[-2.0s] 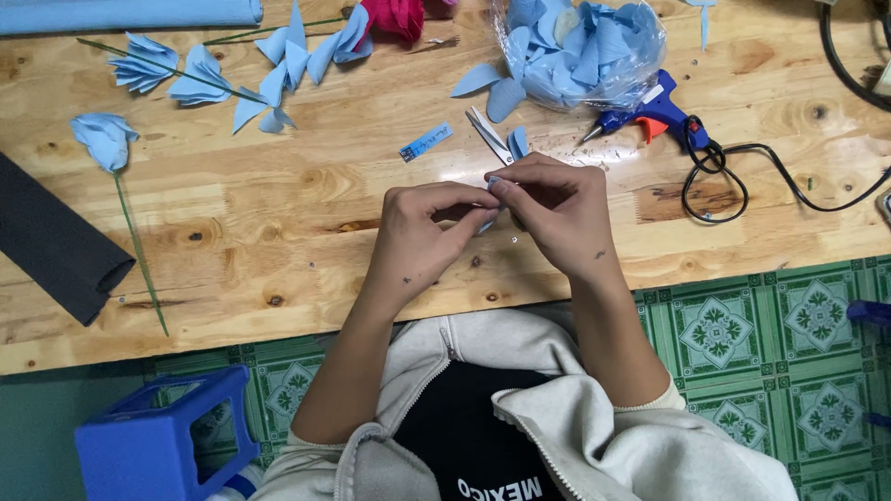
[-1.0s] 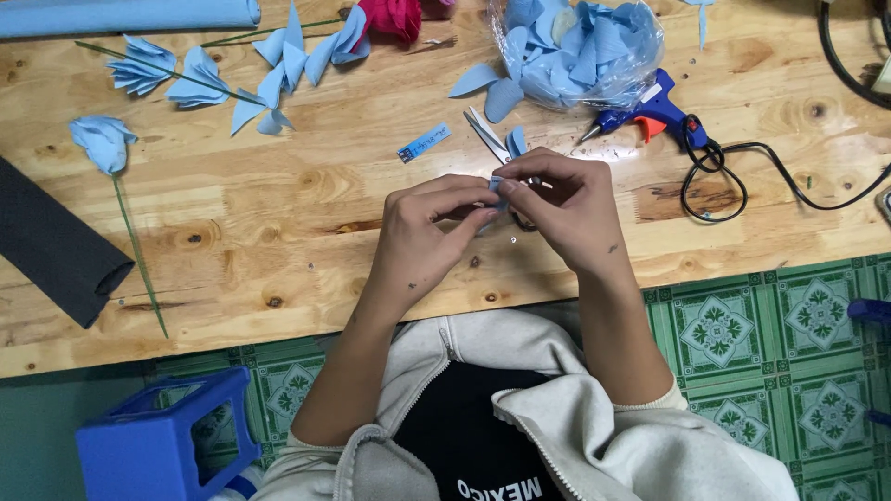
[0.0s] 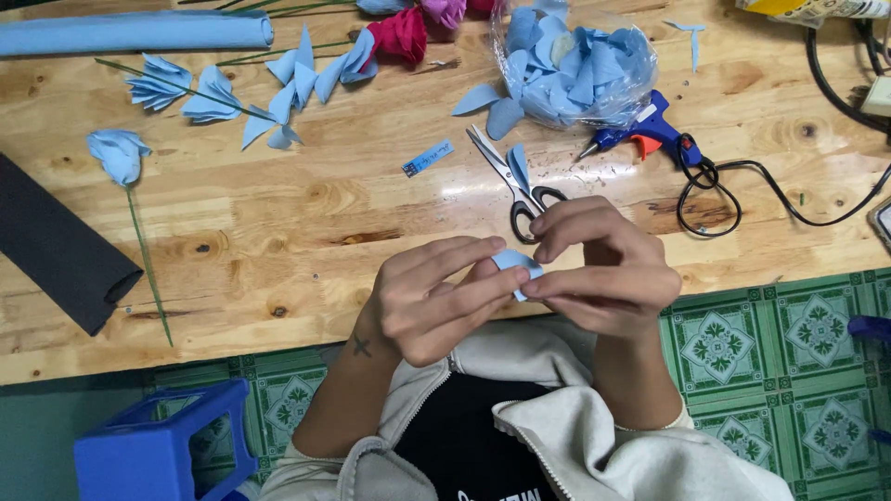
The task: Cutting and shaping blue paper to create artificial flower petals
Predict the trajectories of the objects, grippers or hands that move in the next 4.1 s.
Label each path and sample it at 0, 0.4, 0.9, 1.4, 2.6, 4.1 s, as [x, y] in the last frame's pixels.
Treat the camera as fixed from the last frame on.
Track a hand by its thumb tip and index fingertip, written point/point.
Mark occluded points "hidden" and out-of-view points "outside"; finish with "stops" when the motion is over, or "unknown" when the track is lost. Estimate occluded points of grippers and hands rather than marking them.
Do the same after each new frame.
black-handled scissors: [508, 175] [508, 175] [508, 175] [509, 176] [510, 211] [516, 196]
blue paper petal with template: [517, 269] [520, 250] [477, 192] [457, 175] [490, 116] [499, 112]
left hand: [501, 261]/[516, 291] [512, 260]/[524, 260] [477, 210]/[473, 192] [451, 202]/[446, 172] [496, 154]/[476, 119] [501, 150]/[490, 116]
right hand: [528, 289]/[529, 289] [527, 244]/[534, 244] [556, 178]/[553, 172] [534, 214]/[540, 188] [493, 285]/[490, 193] [487, 265]/[499, 197]

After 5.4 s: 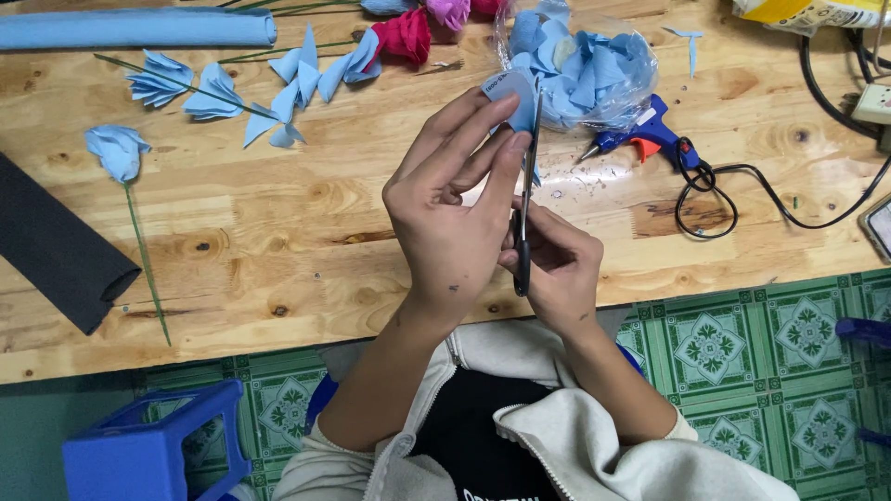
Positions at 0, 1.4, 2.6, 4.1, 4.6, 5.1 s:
blue paper petal with template: [517, 102] [508, 103] [524, 109] [537, 116] [533, 116] [520, 119]
left hand: [521, 141]/[508, 104] [516, 142]/[504, 101] [528, 148]/[516, 111] [532, 150]/[530, 111] [529, 152]/[528, 113] [516, 158]/[515, 116]
right hand: [500, 254]/[513, 196] [498, 249]/[511, 199] [510, 251]/[515, 198] [519, 245]/[522, 197] [514, 244]/[518, 200] [509, 246]/[516, 202]

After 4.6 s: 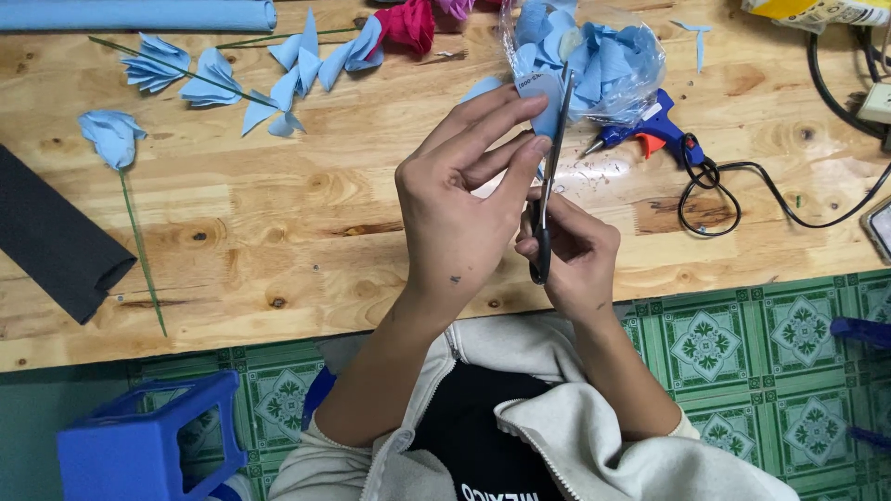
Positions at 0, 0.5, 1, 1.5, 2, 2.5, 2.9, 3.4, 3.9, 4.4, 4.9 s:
black-handled scissors: [550, 177] [542, 180] [539, 183] [544, 184] [542, 185] [531, 194] [553, 205] [533, 212] [538, 214] [542, 214] [546, 212]
blue paper petal with template: [544, 106] [531, 109] [528, 112] [536, 113] [530, 117] [518, 133] [507, 139] [512, 147] [533, 156] [541, 157] [543, 158]
left hand: [539, 143]/[539, 102] [525, 149]/[526, 105] [524, 152]/[524, 108] [531, 152]/[530, 113] [526, 153]/[525, 112] [514, 164]/[511, 130] [509, 170]/[499, 141] [512, 156]/[506, 148] [528, 164]/[528, 153] [535, 167]/[533, 160] [540, 169]/[534, 162]
right hand: [519, 238]/[524, 194] [513, 240]/[521, 195] [512, 244]/[517, 200] [516, 244]/[517, 200] [513, 247]/[516, 199] [506, 258]/[507, 206] [537, 282]/[515, 211] [521, 286]/[508, 212] stops

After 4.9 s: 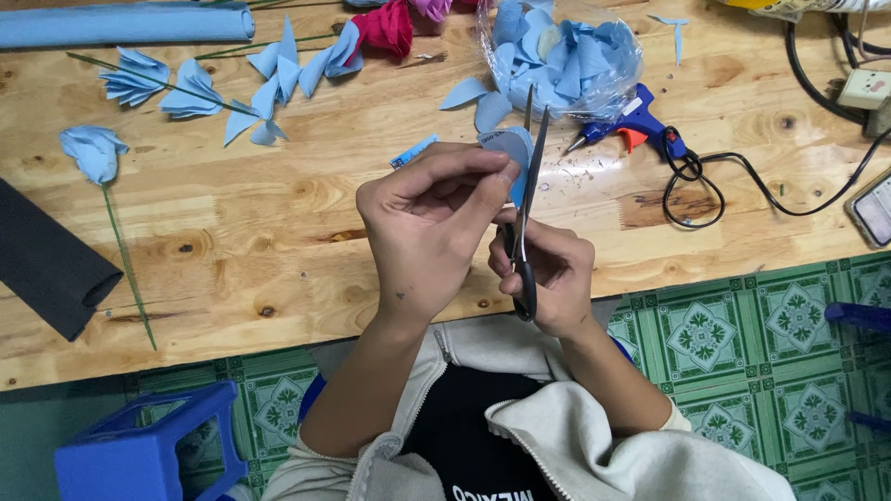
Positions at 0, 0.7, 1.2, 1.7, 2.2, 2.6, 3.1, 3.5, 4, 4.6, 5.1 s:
black-handled scissors: [523, 213] [519, 209] [515, 206] [517, 207] [521, 206] [525, 207] [517, 205] [514, 205] stops
blue paper petal with template: [512, 161] [505, 162] [495, 159] [499, 160] [504, 164] [509, 165] [500, 167] [495, 168] stops
left hand: [510, 172]/[503, 166] [499, 169]/[496, 164] [496, 165]/[490, 156] [497, 166]/[491, 157] [502, 171]/[498, 168] [507, 174]/[499, 170] [499, 171]/[492, 166] [495, 173]/[488, 166] [486, 173]/[480, 166] [492, 168]/[486, 159] [487, 169]/[482, 159]
right hand: [506, 285]/[493, 217] [499, 279]/[490, 221] [494, 274]/[491, 219] [498, 271]/[491, 216] [502, 274]/[494, 211] [506, 276]/[494, 207] [502, 274]/[500, 207] [500, 276]/[499, 212] [493, 273]/[491, 212] stops

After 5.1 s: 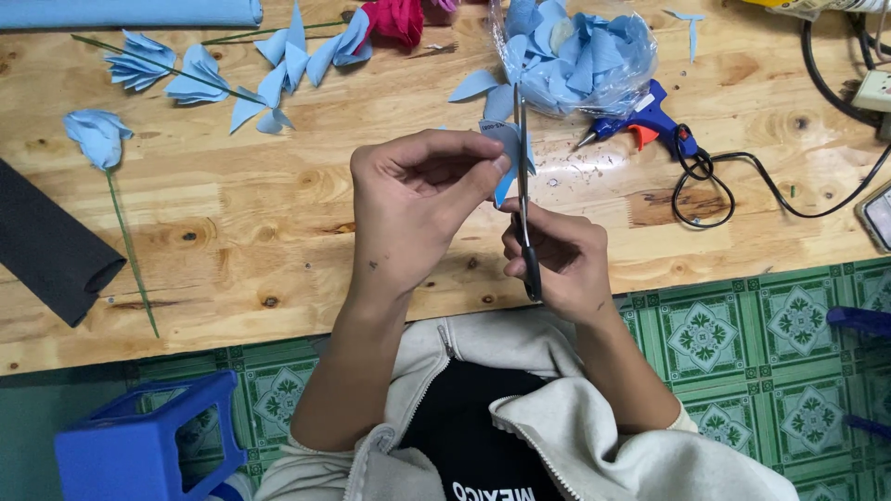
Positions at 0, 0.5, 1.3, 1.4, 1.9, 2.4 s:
blue paper petal with template: [505, 157] [502, 156] [525, 162] [522, 163] [509, 166] [504, 167]
left hand: [504, 161]/[499, 150] [500, 160]/[499, 151] [521, 172]/[520, 163] [519, 173]/[517, 165] [508, 175]/[507, 166] [498, 179]/[503, 167]

